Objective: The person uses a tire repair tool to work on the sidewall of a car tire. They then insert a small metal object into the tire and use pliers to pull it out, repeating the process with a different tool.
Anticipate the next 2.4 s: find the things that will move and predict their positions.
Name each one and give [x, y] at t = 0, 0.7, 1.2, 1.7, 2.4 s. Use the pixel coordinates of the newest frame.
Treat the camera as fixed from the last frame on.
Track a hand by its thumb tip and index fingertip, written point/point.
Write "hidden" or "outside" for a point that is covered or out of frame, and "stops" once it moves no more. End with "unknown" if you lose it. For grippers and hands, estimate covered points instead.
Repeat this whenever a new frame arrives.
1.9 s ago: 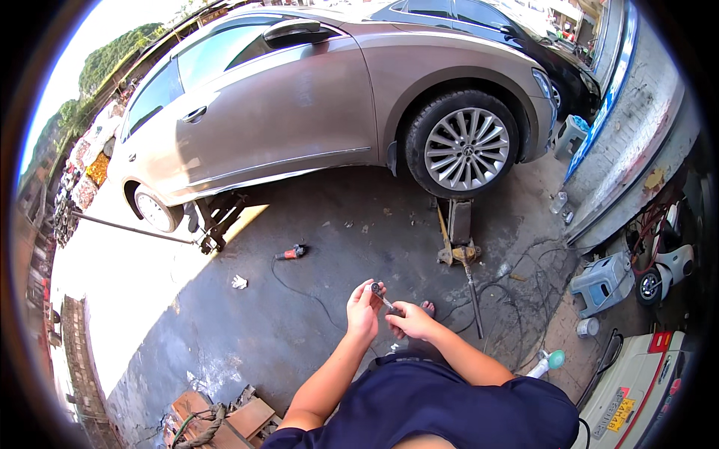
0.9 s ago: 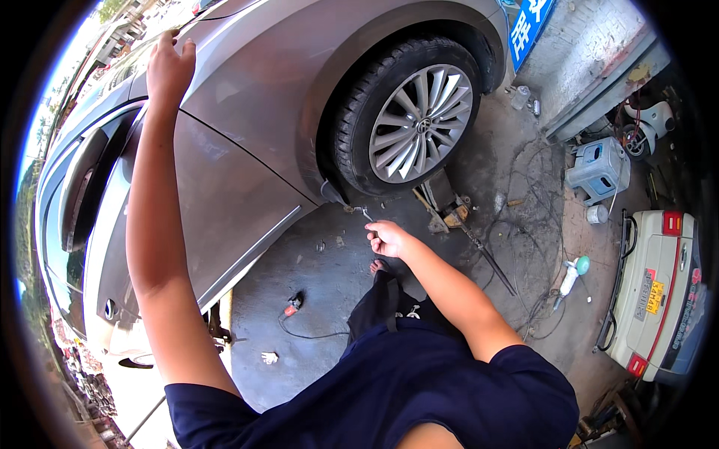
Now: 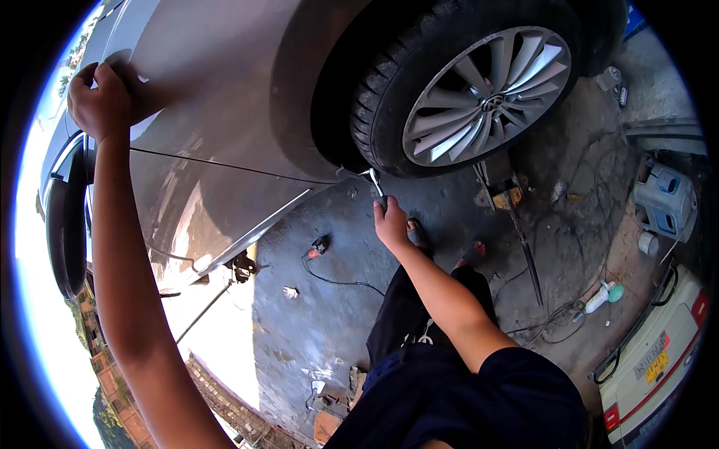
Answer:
ratchet wrench with black handle: [380, 190] [370, 188] stops
right hand: [374, 202]/[383, 203] [361, 202]/[370, 200] [361, 197]/[371, 193] stops

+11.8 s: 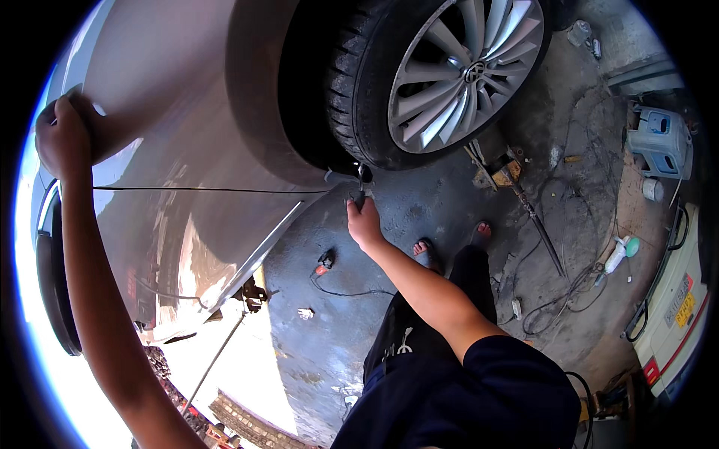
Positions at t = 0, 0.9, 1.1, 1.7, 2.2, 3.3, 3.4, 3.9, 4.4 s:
ratchet wrench with black handle: [361, 187] [388, 221] [403, 236] [435, 271] [443, 303] [476, 205] [476, 203] [451, 181] [385, 195]
small metal socket bit: hidden [365, 204] [375, 221] [418, 261] [431, 282] [443, 200] [441, 199] [421, 186] [378, 195]
right hand: [347, 200]/[356, 204] [384, 242]/[393, 239] [396, 259]/[404, 249] [426, 252]/[421, 267] [441, 280]/[430, 287] [442, 206]/[445, 206] [437, 206]/[441, 205] [426, 185]/[430, 193] [379, 192]/[383, 198]

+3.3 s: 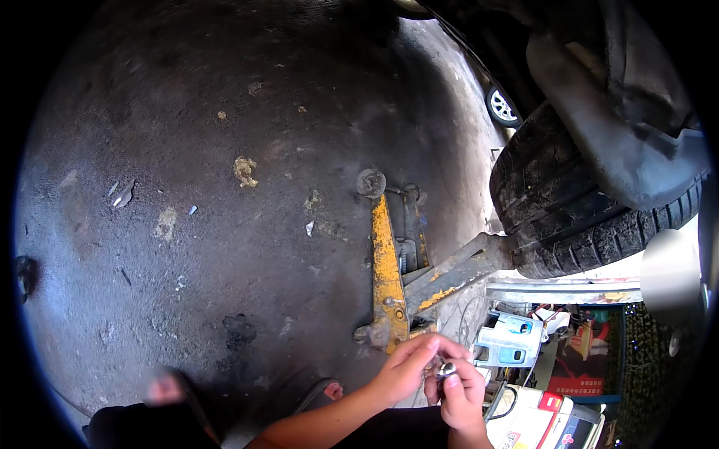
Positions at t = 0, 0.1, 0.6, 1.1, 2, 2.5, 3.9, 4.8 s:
ratchet wrench with black handle: [444, 378] [454, 376] [418, 324] [322, 277] [255, 277] [259, 299] stops
small metal socket bit: [439, 361] [451, 360] [403, 308] [324, 258] [235, 246] [250, 224] [668, 230] [666, 109]
left hand: [428, 339]/[452, 346] [438, 339]/[461, 357] [383, 285]/[413, 299] [279, 235]/[324, 246] [223, 216]/[224, 256] [224, 204]/[243, 248] [578, 327]/[553, 321] [291, 292]/[269, 290]
right hand: [447, 375]/[430, 375] [467, 374]/[439, 373] [433, 313]/[401, 334] [352, 253]/[319, 283] [207, 268]/[210, 262] [278, 258]/[260, 225] [668, 234]/[666, 229] [673, 123]/[660, 95]

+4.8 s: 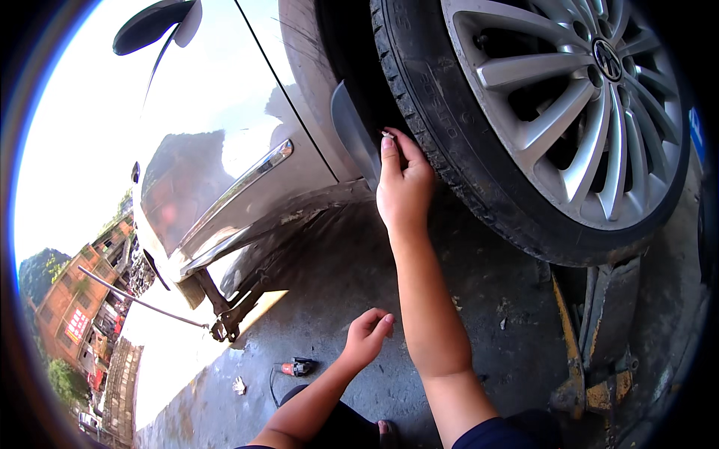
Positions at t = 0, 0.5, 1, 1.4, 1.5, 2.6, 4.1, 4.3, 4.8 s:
small metal socket bit: [386, 135] [393, 152] hidden hidden hidden hidden hidden hidden hidden
left hand: [391, 317]/[391, 321] [374, 156]/[389, 140] [382, 154]/[382, 149] unknown
right hand: [384, 138]/[387, 131] [390, 157]/[394, 149] [380, 185]/[396, 161] unknown

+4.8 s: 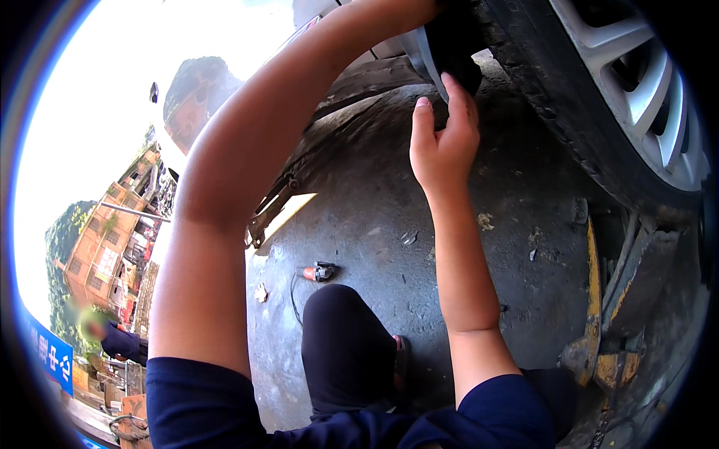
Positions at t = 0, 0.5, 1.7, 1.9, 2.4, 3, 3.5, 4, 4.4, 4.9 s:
left hand: [442, 1]/outside [438, 5]/[432, 2] [431, 5]/outside [433, 7]/[427, 2] [432, 7]/[424, 4] [430, 3]/outside [433, 6]/outside [428, 4]/[418, 2] [433, 3]/[426, 0] [422, 5]/[416, 3]

